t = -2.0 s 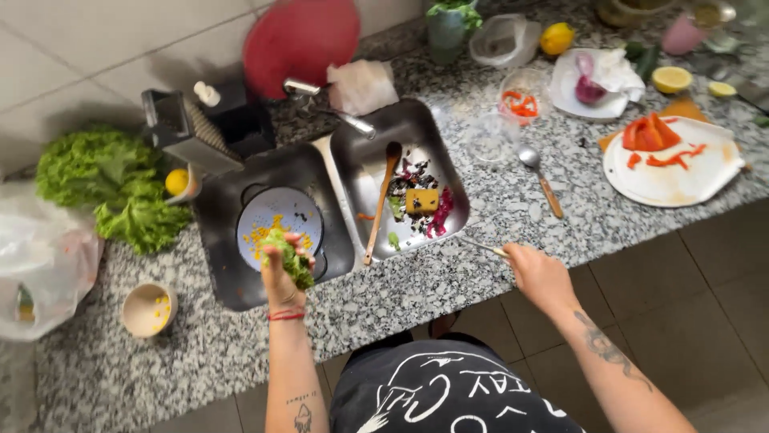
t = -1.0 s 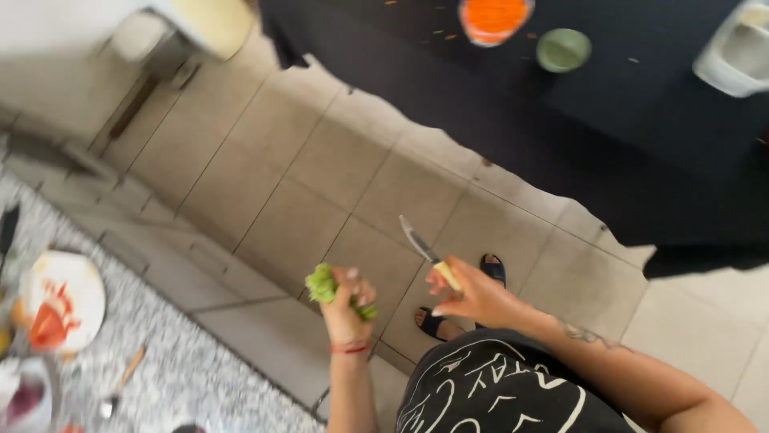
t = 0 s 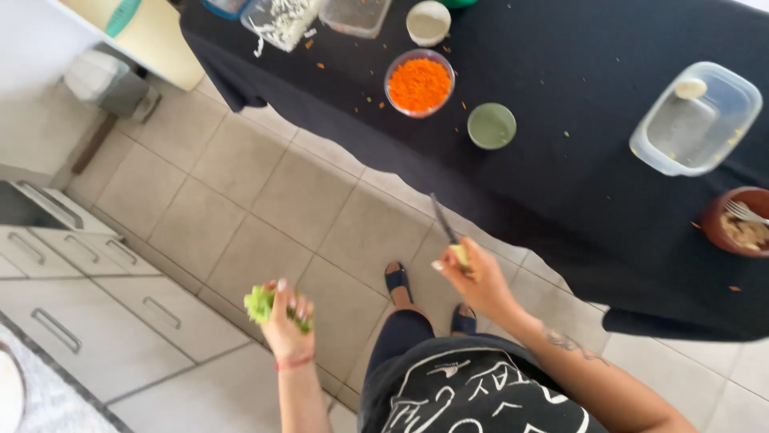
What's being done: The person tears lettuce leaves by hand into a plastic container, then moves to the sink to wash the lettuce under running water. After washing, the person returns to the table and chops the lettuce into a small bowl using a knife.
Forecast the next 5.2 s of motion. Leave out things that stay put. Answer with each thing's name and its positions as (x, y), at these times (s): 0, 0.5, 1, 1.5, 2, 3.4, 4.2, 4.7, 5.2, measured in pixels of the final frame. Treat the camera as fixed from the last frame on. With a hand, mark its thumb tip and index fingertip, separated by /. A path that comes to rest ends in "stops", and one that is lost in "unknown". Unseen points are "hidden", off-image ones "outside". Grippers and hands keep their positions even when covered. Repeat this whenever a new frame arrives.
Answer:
bunch of green lettuce leaves: (274, 308) (244, 190) (347, 119) (379, 85) (460, 81) (495, 91) (481, 90) (489, 96) (478, 94)
small knife with pale yellow handle: (452, 237) (519, 152) (551, 138) (529, 79) (513, 99) (495, 80) (497, 90) (494, 84) (503, 94)
small green bowl: (491, 126) (491, 126) (491, 126) (489, 108) stops
left hand: (285, 284)/(278, 289) (261, 175)/(255, 183) (372, 114)/(361, 118) (406, 84)/(396, 77) (481, 95)/(477, 86) (493, 91)/(487, 104) (492, 98)/(483, 99) (494, 96)/(485, 106) (483, 104)/(482, 98)
right hand: (436, 264)/(453, 267) (503, 175)/(506, 171) (518, 159)/(533, 159) (502, 98)/(516, 101) (514, 98)/(513, 86) (497, 80)/(493, 106) (488, 90)/(497, 112) (497, 82)/(491, 107) (517, 74)/(502, 101)

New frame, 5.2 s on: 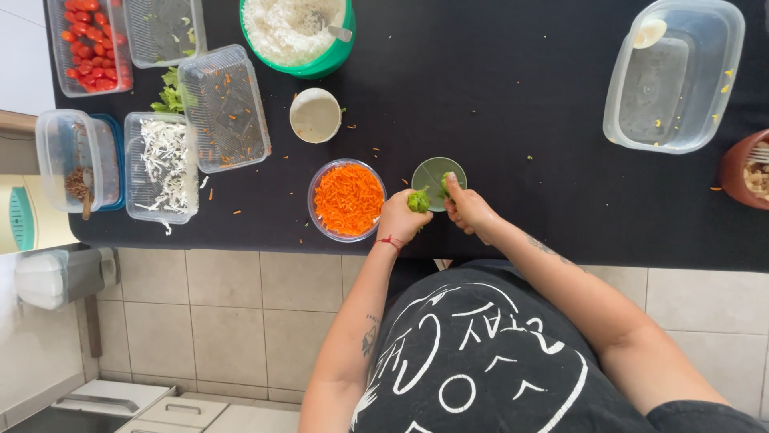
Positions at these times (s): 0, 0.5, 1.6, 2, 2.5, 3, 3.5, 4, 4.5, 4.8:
bunch of green lettuce leaves: (418, 201) (425, 203) (412, 203) (418, 206) (429, 198) (429, 198) (413, 204) (432, 194) stops
small knife with pale yellow handle: (447, 202) (428, 196) (449, 206) (436, 200) (429, 196) (446, 201) (448, 201) (435, 192) (430, 194) (443, 201)
left hand: (430, 215)/(424, 200) (443, 215)/(430, 214) (442, 223)/(422, 200) (436, 210)/(428, 210) (437, 209)/(434, 209) (440, 211)/(422, 198) (432, 210)/(421, 202) (442, 207)/(430, 202) (430, 199)/(426, 199) (440, 206)/(428, 199)
right hand: (450, 171)/(450, 210) (421, 212)/(444, 216) (450, 170)/(445, 212) (424, 220)/(443, 217) (426, 206)/(446, 215) (439, 182)/(448, 211) (435, 194)/(446, 216) (428, 205)/(450, 214) (431, 199)/(448, 217) (438, 185)/(450, 214)

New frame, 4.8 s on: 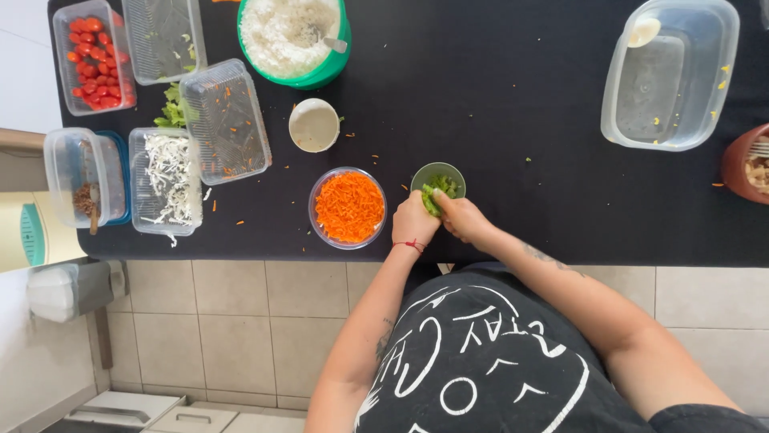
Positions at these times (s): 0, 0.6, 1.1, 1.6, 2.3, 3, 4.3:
bunch of green lettuce leaves: (429, 200) (410, 209) (427, 210) (423, 201) (428, 207) (425, 196) (421, 212)
small knife with pale yellow handle: (441, 207) (437, 200) (426, 207) (437, 210) (431, 201) (426, 201) (433, 205)
left hand: (439, 212)/(426, 205) (430, 218)/(419, 210) (434, 221)/(434, 222) (431, 207)/(421, 208) (436, 214)/(427, 212) (425, 202)/(415, 194) (434, 222)/(425, 212)
right hand: (436, 192)/(448, 220) (435, 210)/(438, 211) (425, 218)/(441, 218) (435, 192)/(444, 223) (429, 213)/(442, 209) (428, 203)/(435, 222) (417, 228)/(443, 225)

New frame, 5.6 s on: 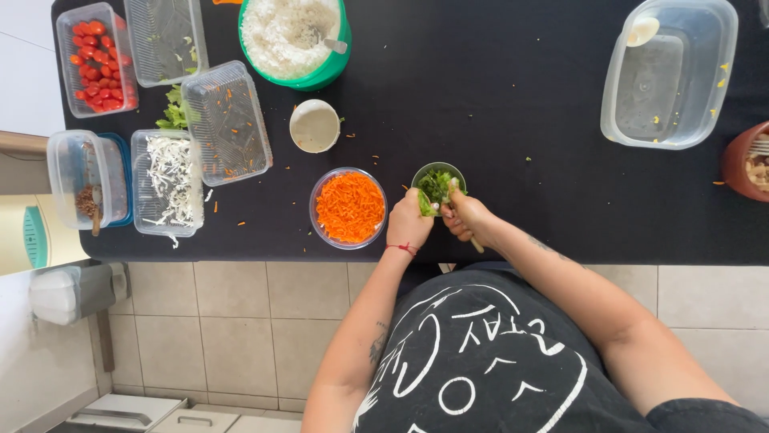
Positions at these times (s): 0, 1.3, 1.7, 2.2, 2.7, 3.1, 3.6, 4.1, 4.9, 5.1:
small knife with pale yellow handle: (454, 216) (444, 195) (438, 200) (430, 199) (435, 210) (434, 201) (426, 198) (445, 220) (439, 200) (436, 196)
left hand: (434, 205)/(424, 205) (431, 203)/(415, 207) (422, 204)/(409, 211) (433, 212)/(429, 209) (426, 208)/(420, 210) (432, 214)/(425, 212) (434, 220)/(424, 204) (425, 218)/(418, 204) (436, 209)/(425, 214) (449, 222)/(437, 210)
right hand: (452, 181)/(449, 212) (439, 203)/(447, 216) (429, 226)/(437, 218) (421, 216)/(441, 214) (430, 201)/(440, 228) (421, 223)/(444, 219) (430, 202)/(439, 215) (435, 188)/(447, 217) (430, 211)/(452, 220) (425, 217)/(449, 213)

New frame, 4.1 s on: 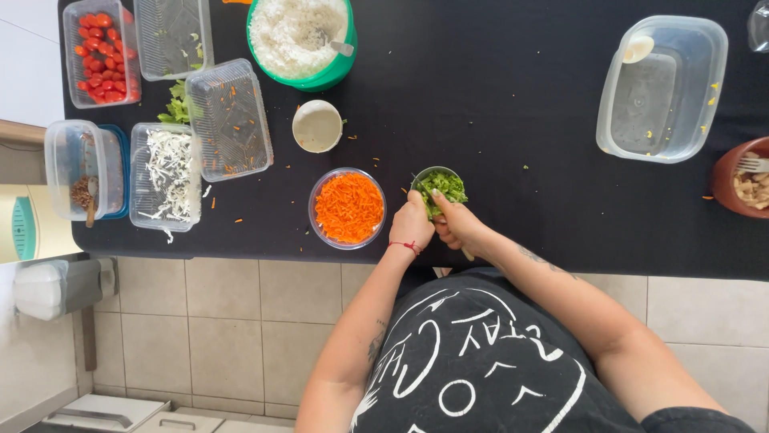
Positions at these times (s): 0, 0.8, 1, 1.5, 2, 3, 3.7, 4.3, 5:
small knife with pale yellow handle: (443, 221) (437, 202) (435, 197) (428, 198) (446, 220) (434, 202) (440, 212) (431, 199) (444, 216)
left hand: (423, 219)/(416, 205) (434, 210)/(423, 215) (447, 223)/(435, 212) (438, 217)/(431, 213) (434, 217)/(422, 206) (431, 212)/(427, 219) (432, 207)/(427, 211) (427, 201)/(429, 207) (428, 201)/(425, 205)
right hand: (434, 189)/(446, 218) (428, 211)/(450, 222) (424, 217)/(447, 215) (432, 203)/(444, 215) (440, 187)/(446, 217) (431, 202)/(443, 223) (439, 191)/(443, 215) (432, 195)/(442, 228) (436, 186)/(448, 216)

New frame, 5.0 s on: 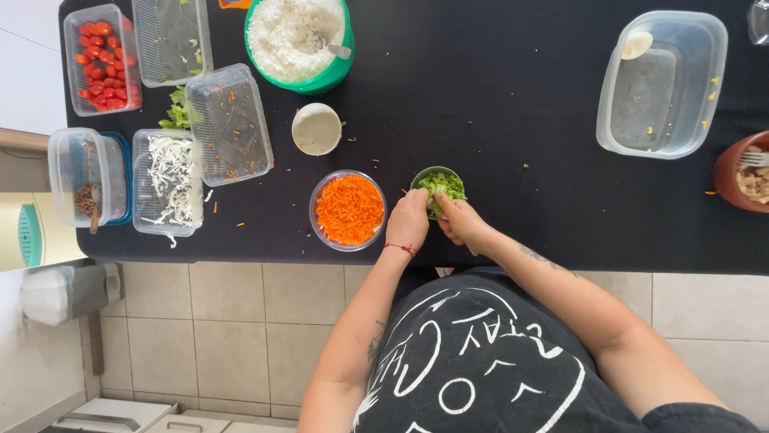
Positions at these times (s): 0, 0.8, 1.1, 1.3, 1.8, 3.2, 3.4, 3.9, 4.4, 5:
small knife with pale yellow handle: (445, 216) (444, 216) (443, 215) (445, 218) (443, 214) (445, 212) (451, 198) (446, 189) (492, 183) (477, 182)
left hand: (429, 202)/(425, 206) (424, 202)/(426, 205) (428, 202)/(429, 205) (425, 200)/(425, 205) (441, 202)/(427, 206) (439, 204)/(437, 198) (431, 206)/(427, 194) (431, 204)/(425, 202) (416, 184)/(420, 182) (430, 206)/(429, 198)
right hand: (436, 187)/(448, 217) (433, 197)/(443, 221) (434, 192)/(445, 220) (434, 190)/(445, 217) (452, 173)/(438, 216) (442, 168)/(445, 219) (435, 215)/(449, 222) (458, 203)/(457, 192) (482, 189)/(476, 184) (494, 198)/(484, 185)

